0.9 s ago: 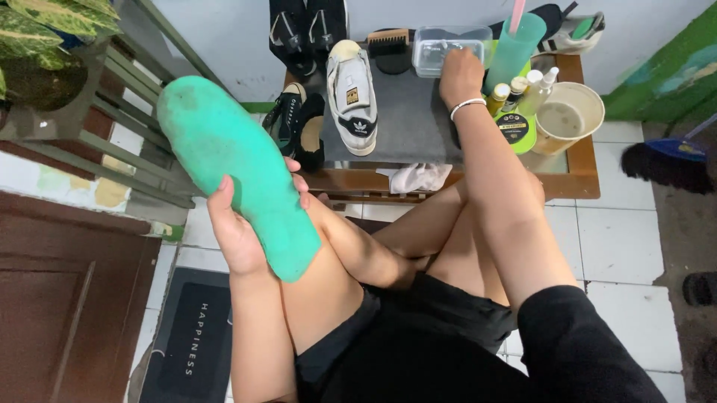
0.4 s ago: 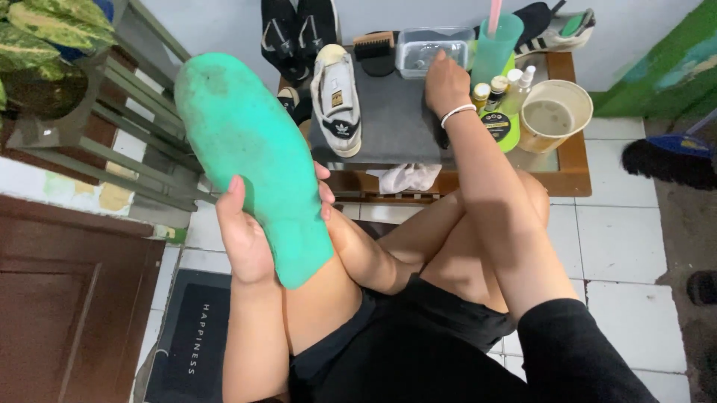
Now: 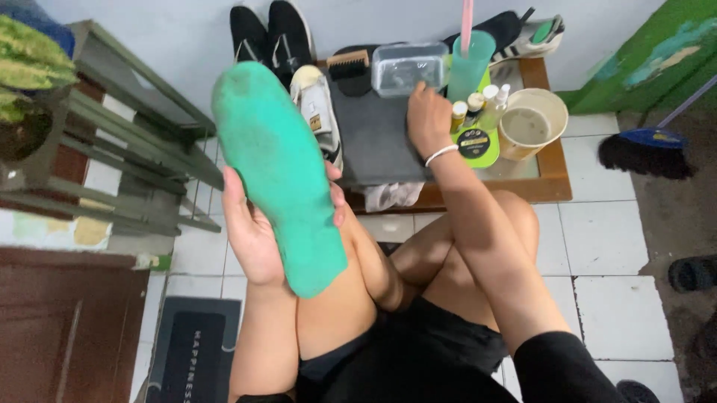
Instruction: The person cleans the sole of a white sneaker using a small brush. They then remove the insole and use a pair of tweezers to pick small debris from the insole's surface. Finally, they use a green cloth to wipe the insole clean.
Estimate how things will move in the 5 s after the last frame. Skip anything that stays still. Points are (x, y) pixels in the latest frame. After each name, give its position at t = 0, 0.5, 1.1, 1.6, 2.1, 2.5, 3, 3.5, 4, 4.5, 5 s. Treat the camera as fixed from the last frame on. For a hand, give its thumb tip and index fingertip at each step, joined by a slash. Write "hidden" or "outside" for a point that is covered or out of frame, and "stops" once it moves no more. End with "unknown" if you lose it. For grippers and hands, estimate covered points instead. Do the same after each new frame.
green insole: (280, 177) (303, 106) (360, 126) (373, 134) (369, 131) (367, 134) (366, 137) (368, 140) stops
clear-handled toothbrush: (410, 82) (418, 90) (420, 86) (424, 82) (394, 111) (385, 126) (393, 123) stops
left hand: (226, 171)/(302, 146) (257, 85)/(323, 63) (348, 101)/(386, 111) (368, 116)/(379, 112) (352, 110)/(379, 121) (349, 108)/(381, 125) (350, 110)/(379, 131) (359, 125)/(382, 127) (356, 122)/(382, 132) (360, 119)/(389, 133) (381, 149)/(385, 129)
right hand: (421, 97)/(422, 97) (429, 110)/(432, 100) (429, 113)/(430, 96) (442, 103)/(433, 90) (414, 124)/(406, 125) (411, 139)/(402, 140) (416, 135)/(408, 140) (423, 140)/(417, 141) (419, 138)/(414, 141) (417, 137)/(408, 137) (425, 136)/(412, 137)

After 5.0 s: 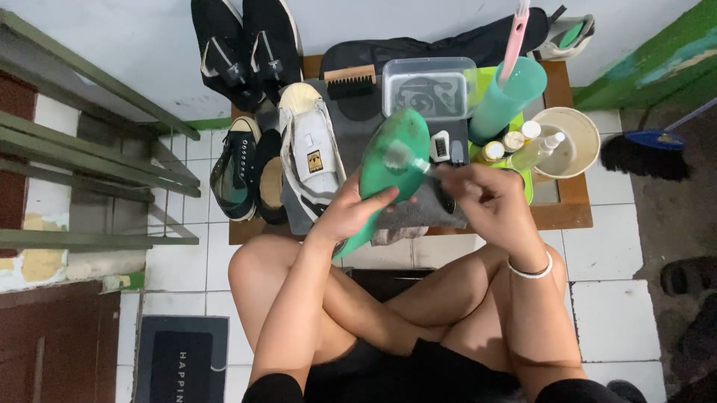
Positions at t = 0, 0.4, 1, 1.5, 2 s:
left hand: (399, 191)/(402, 163) (388, 183)/(394, 165) (390, 182)/(399, 171) (394, 187)/(400, 176) (400, 185)/(408, 179)

